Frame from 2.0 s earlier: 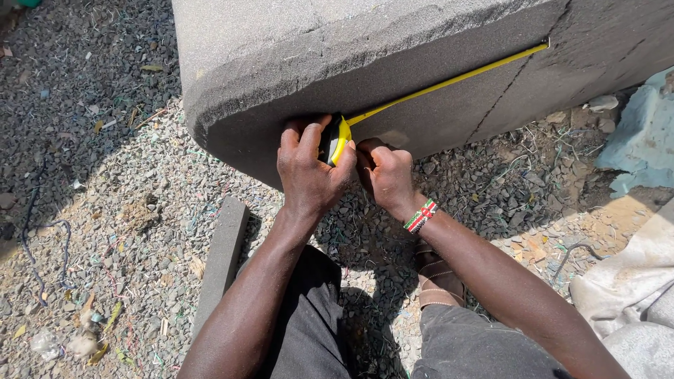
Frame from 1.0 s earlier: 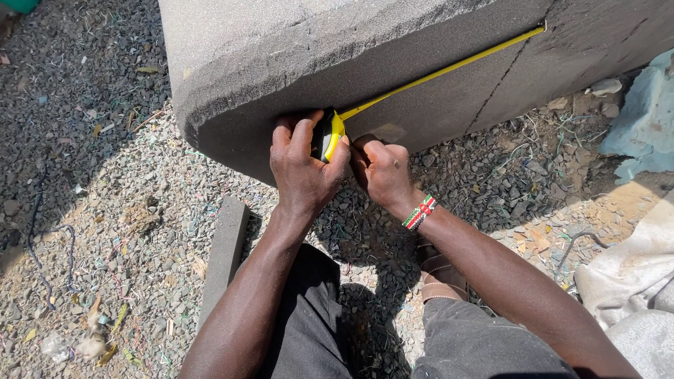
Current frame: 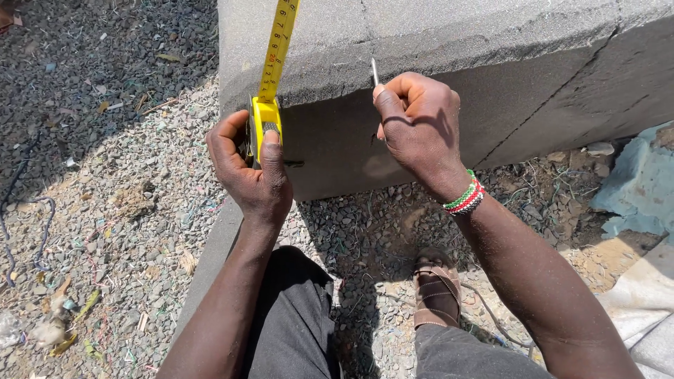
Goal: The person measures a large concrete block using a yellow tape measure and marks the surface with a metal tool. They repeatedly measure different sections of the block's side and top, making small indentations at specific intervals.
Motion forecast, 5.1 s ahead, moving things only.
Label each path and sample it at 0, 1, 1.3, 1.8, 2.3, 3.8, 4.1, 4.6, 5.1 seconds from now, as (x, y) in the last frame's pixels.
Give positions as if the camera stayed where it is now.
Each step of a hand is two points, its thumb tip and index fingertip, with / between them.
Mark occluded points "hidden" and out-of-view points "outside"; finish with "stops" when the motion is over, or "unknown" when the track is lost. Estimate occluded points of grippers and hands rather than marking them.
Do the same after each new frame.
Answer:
yellow tape measure: (264, 124) (263, 127) (263, 127) (262, 129) (262, 128) (376, 205) (376, 197) (374, 191) (377, 185)
thin metal marking tool: (375, 73) (374, 125) (375, 136) (378, 117) (376, 117) hidden hidden hidden (526, 146)
left hand: (270, 134)/(245, 117) (273, 136)/(244, 118) (274, 134)/(246, 119) (271, 137)/(242, 121) (273, 137)/(243, 120) (384, 227)/(370, 201) (388, 212)/(373, 192) (384, 204)/(371, 188) (384, 198)/(374, 182)
right hand: (379, 83)/(377, 108) (378, 137)/(377, 157) (379, 151)/(379, 163) (384, 135)/(384, 152) (377, 128)/(375, 147) (498, 175)/(484, 165) (503, 181)/(495, 177) (499, 185)/(488, 182) (508, 150)/(508, 155)

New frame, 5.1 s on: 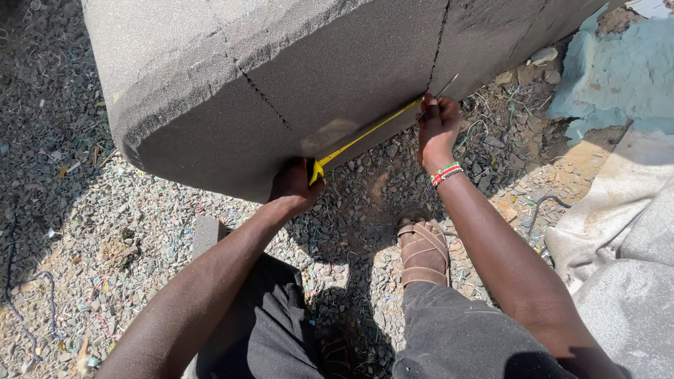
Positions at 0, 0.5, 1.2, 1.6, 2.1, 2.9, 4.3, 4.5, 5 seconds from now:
yellow tape measure: (315, 171) (315, 167) (315, 164) (314, 163) (313, 161) (128, 168) (143, 179) (133, 177) (131, 181)
thin metal marking tool: (447, 85) (393, 133) (326, 170) (325, 166) (318, 160) (306, 149) (309, 147) (317, 168) (318, 172)
left hand: (324, 181)/(311, 168) (327, 177)/(309, 165) (325, 174)/(307, 156) (323, 173)/(307, 157) (314, 175)/(306, 148) (140, 174)/(109, 157) (151, 174)/(106, 165) (144, 179)/(110, 168) (144, 185)/(109, 173)
right hand: (431, 95)/(433, 99) (393, 148)/(392, 152) (332, 176)/(326, 191) (328, 173)/(321, 188) (332, 166)/(327, 173) (324, 176)/(315, 161) (328, 171)/(318, 164) (323, 179)/(326, 182) (324, 180)/(330, 185)

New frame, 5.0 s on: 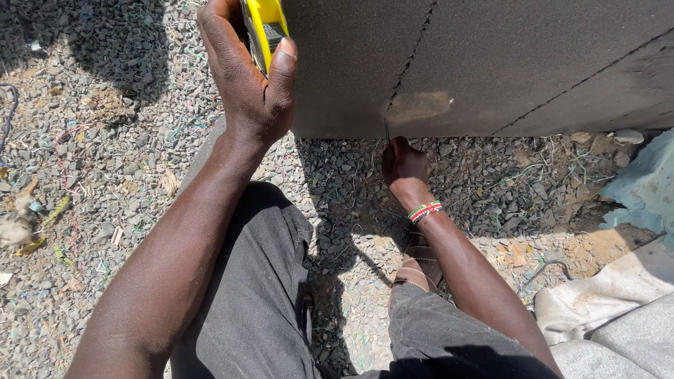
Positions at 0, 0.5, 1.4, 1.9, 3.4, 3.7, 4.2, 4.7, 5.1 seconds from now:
yellow tape measure: (266, 28) (273, 27) (353, 141) (383, 149) (376, 140) (373, 146) (367, 154) stops
thin metal marking tool: (386, 131) (384, 155) hidden hidden hidden (387, 134) (382, 134) (382, 131) (382, 128)
left hand: (282, 42)/(246, 2) (290, 39)/outside (354, 155)/(349, 137) (383, 161)/(377, 144) (386, 159)/(376, 143) (377, 164)/(368, 147) (369, 169)/(356, 157) stops
right hand: (390, 142)/(390, 150) (386, 163)/(388, 171) (393, 184)/(398, 184) (394, 189)/(400, 190) (387, 143)/(380, 152) (389, 144)/(382, 152) (382, 143)/(376, 149) (380, 141)/(375, 146) (381, 139)/(376, 144)

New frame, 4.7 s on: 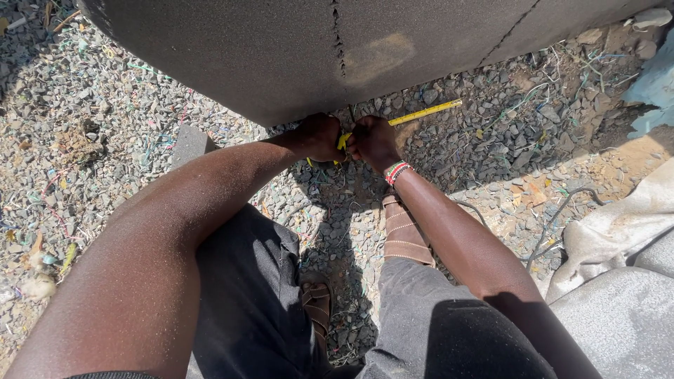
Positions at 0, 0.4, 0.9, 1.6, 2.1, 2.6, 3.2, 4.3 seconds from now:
yellow tape measure: (342, 141) (341, 141) (339, 142) (338, 143) (337, 148) (327, 166) (324, 164) (321, 164)
thin metal marking tool: (352, 113) (349, 110) (347, 104) (347, 72) (350, 96) outside outside (325, 12)
left hand: (348, 155)/(333, 144) (347, 154)/(331, 144) (346, 157)/(332, 139) (345, 158)/(332, 141) (344, 157)/(330, 146) (332, 173)/(322, 171) (332, 177)/(321, 167) (334, 167)/(310, 169)
right hand: (353, 124)/(349, 131) (352, 123)/(348, 129) (349, 119)/(346, 124) (349, 101)/(345, 106) (353, 114)/(349, 119) outside/(345, 14) (347, 31)/(345, 46) (342, 12)/(338, 18)

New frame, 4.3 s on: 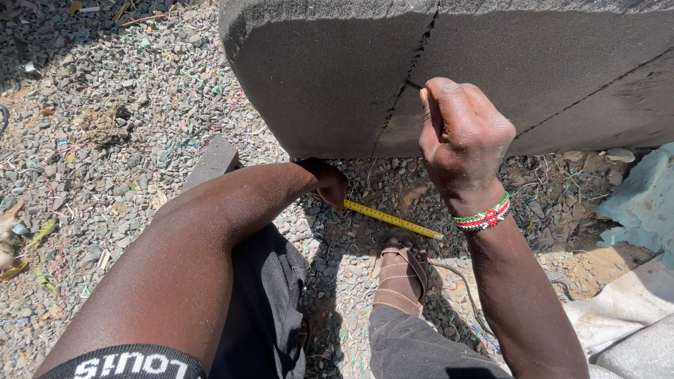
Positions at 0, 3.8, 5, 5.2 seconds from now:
yellow tape measure: (339, 200) outside (361, 171) (388, 170)
thin metal marking tool: (415, 85) (372, 205) hidden hidden
left hand: (350, 205)/(328, 202) outside (372, 184)/(357, 168) (394, 190)/(382, 169)
right hand: (427, 89)/(424, 92) (379, 230)/(369, 215) (477, 173)/(467, 173) (500, 163)/(499, 167)

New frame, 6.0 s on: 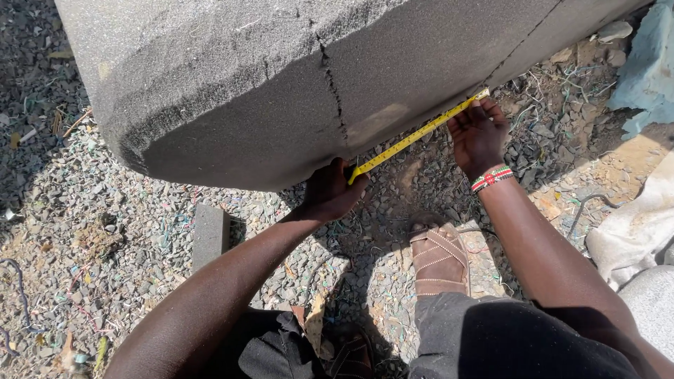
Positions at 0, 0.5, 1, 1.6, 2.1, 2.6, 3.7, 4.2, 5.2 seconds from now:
yellow tape measure: (352, 175) (340, 184) (325, 183) (323, 178) (324, 174) (325, 283) (297, 304) (299, 301) (298, 294)
thin metal marking tool: hidden hidden hidden (504, 108) (430, 148) (369, 182) (351, 167) stops
left hand: (369, 176)/(352, 174) (353, 201)/(337, 179) (341, 194)/(321, 183) (340, 183)/(320, 177) (342, 177)/(320, 173) (342, 307)/(311, 274) (308, 328)/(284, 295) (310, 324)/(286, 292) (308, 317)/(285, 284)
right hand: (476, 100)/(476, 104) (479, 94)/(478, 96) (479, 93)/(480, 95) (474, 90)/(481, 92) (479, 80)/(485, 87) (372, 180)/(370, 178) (356, 181)/(354, 177) stops

